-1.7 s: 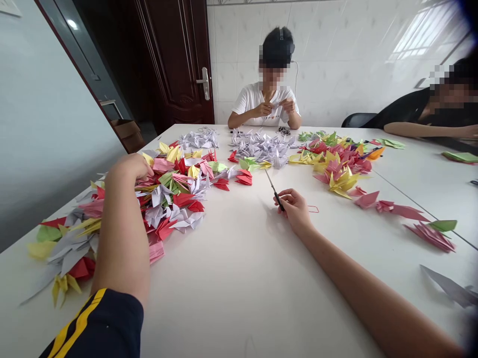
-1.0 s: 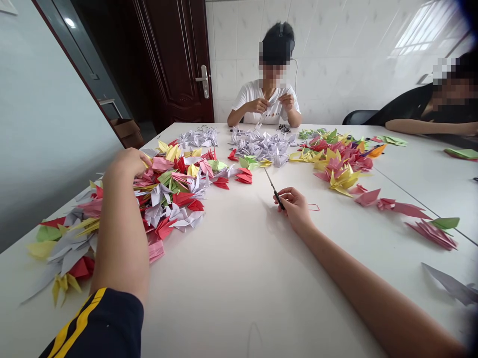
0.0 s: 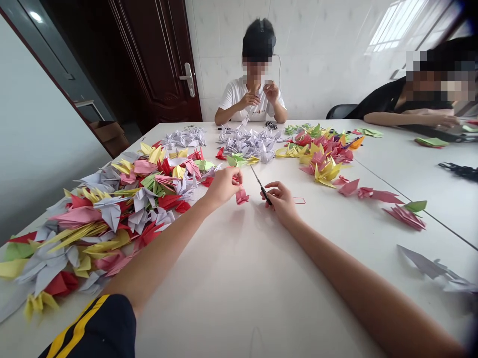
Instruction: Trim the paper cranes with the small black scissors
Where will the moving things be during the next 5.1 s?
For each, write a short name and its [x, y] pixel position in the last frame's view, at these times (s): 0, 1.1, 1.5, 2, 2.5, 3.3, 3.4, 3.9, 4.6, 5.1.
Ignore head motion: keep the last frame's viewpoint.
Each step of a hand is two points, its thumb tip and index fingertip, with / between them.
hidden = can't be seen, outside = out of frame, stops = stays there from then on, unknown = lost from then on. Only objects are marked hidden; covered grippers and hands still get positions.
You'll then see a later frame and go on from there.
small black scissors: [262, 188] [261, 187] [262, 188] [261, 188] [262, 188] [261, 188] [260, 188] [255, 197] stops
pink paper crane: [240, 192] [235, 179] [234, 179] [236, 183] [236, 185] [235, 182] [235, 181] [233, 178] stops
left hand: [241, 188]/[242, 185] [238, 176]/[236, 192] [241, 184]/[238, 179] [245, 188]/[241, 176] [245, 193]/[241, 175] [240, 189]/[239, 180] [240, 189]/[238, 183] [237, 184]/[235, 181] [233, 183]/[235, 179] [230, 183]/[232, 176]
right hand: [261, 192]/[266, 189] [261, 192]/[264, 190] [261, 193]/[264, 192] [261, 193]/[264, 191] [263, 194]/[265, 190] [262, 195]/[263, 187] [262, 196]/[261, 188] [254, 201]/[257, 200] [251, 204]/[254, 201] [251, 204]/[253, 202]

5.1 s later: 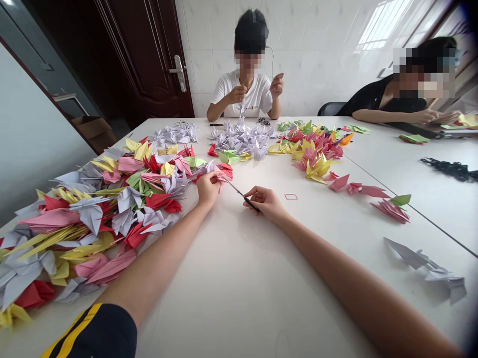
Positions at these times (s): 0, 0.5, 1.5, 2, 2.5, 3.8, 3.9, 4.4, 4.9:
left hand: [221, 181]/[224, 174] [221, 180]/[223, 172] [234, 181]/[227, 169] [226, 170]/[229, 174] [222, 169]/[228, 174] stops

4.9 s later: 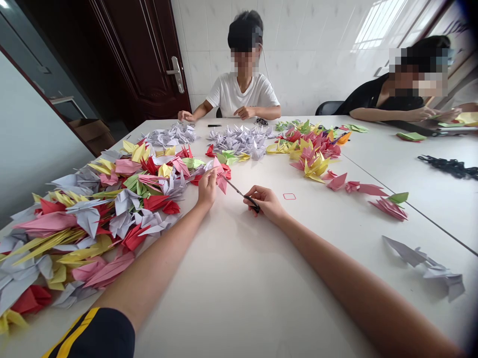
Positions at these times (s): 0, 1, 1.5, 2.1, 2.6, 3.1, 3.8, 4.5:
left hand: [217, 169]/[222, 169] [220, 171]/[225, 168] [221, 171]/[227, 169] [221, 171]/[227, 169] [219, 170]/[225, 169] [218, 169]/[223, 171] [226, 174]/[223, 175] [225, 174]/[219, 178]

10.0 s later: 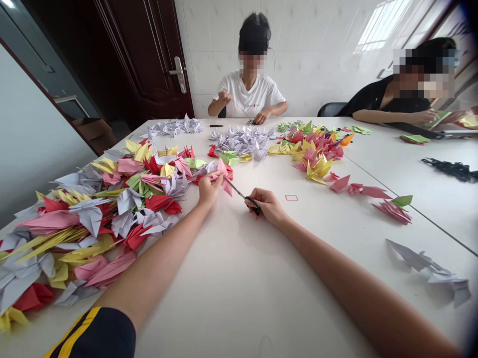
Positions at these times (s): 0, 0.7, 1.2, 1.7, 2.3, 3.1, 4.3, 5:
right hand: [244, 200]/[252, 203] [243, 199]/[251, 203] [244, 197]/[253, 203] [245, 193]/[253, 202] [247, 192]/[249, 201] [249, 193]/[252, 201] [254, 189]/[256, 199] [246, 194]/[256, 203]

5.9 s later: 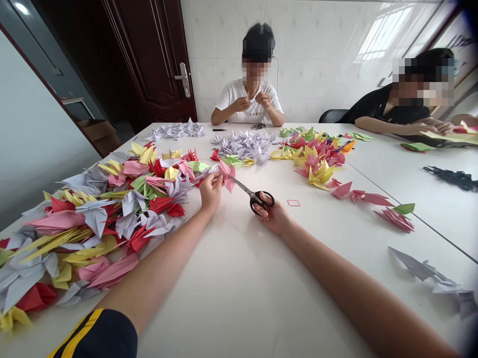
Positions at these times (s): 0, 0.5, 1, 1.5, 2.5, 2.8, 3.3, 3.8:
left hand: [224, 174]/[223, 176] [224, 174]/[219, 178] [221, 180]/[222, 181] [223, 178]/[222, 181] [220, 184]/[223, 183] [221, 180]/[224, 181] stops

